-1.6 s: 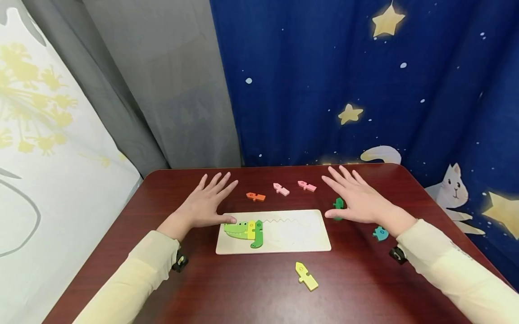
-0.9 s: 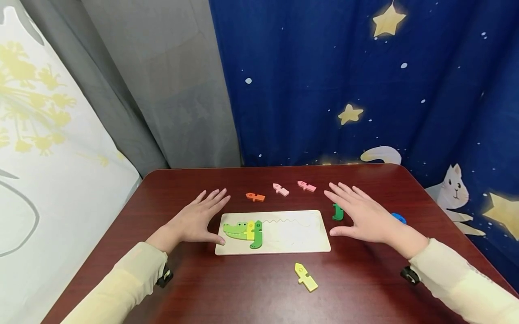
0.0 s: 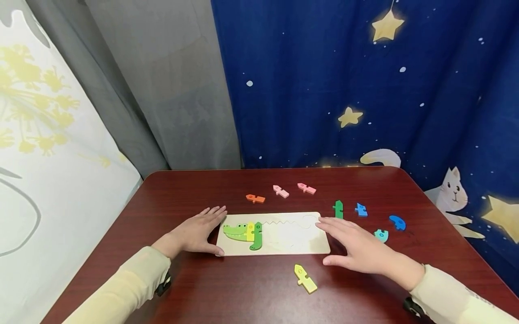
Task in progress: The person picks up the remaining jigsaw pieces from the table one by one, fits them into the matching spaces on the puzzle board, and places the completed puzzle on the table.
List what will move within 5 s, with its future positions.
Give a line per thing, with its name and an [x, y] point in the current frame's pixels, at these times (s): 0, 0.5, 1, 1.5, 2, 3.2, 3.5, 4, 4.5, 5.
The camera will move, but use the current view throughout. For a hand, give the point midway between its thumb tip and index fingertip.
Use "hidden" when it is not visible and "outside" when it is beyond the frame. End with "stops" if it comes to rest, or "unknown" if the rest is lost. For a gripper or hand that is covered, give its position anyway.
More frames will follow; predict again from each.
yellow puzzle piece: [305, 279] [305, 279] [305, 279] [305, 279] [305, 279] [306, 279] [306, 279] [307, 275] [304, 267] [297, 247]
right hand: [316, 244] [312, 260] [308, 274] [306, 283] [306, 285] [305, 289] [306, 289] [306, 285] [303, 275] [295, 256]

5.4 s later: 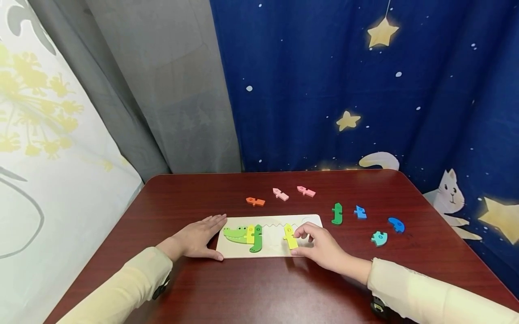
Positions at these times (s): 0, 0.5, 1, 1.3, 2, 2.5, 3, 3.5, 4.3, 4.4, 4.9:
yellow puzzle piece: [290, 237] [284, 228] [278, 226] [273, 227] [268, 231] stops
right hand: [288, 247] [280, 237] [274, 236] [269, 236] [264, 240] stops

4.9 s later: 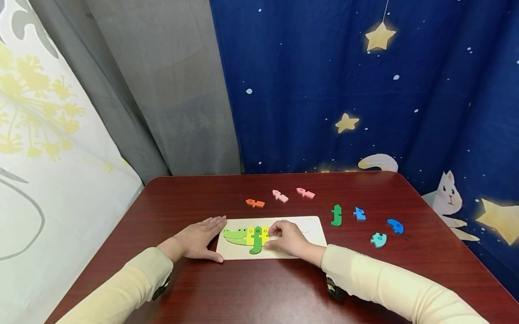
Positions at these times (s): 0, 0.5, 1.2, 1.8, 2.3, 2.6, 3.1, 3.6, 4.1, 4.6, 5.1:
right hand: [262, 242] [266, 232] [269, 218] [266, 208] [260, 206] stops

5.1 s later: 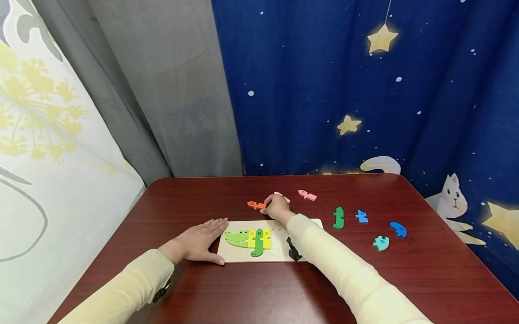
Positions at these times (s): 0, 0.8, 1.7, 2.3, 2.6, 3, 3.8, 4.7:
orange puzzle piece: [257, 205] [257, 205] [259, 198] [263, 193] [267, 194] [271, 197] [278, 208] [280, 226]
right hand: [258, 209] [258, 208] [260, 201] [264, 199] [268, 199] [273, 203] [280, 215] [281, 234]

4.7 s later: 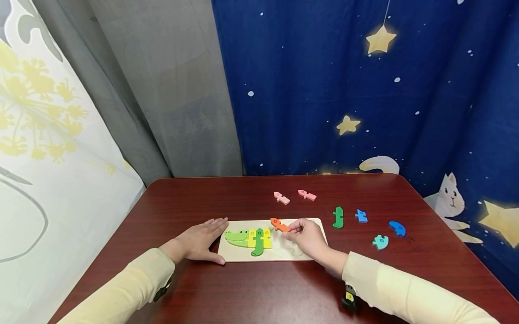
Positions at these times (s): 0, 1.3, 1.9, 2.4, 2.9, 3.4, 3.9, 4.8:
orange puzzle piece: [281, 226] [280, 235] [279, 235] [278, 234] [276, 235] stops
right hand: [281, 234] [279, 243] [277, 241] [273, 241] [271, 243] [270, 245] stops

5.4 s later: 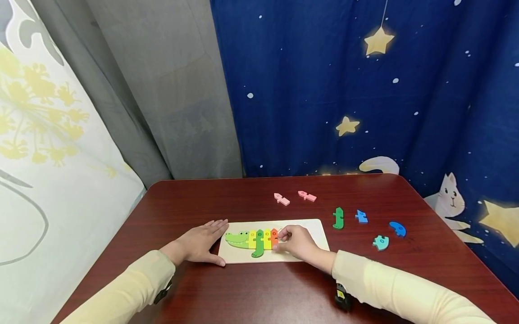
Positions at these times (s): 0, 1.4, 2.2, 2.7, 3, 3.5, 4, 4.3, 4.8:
right hand: [271, 245] [285, 204] [283, 198] [281, 202] stops

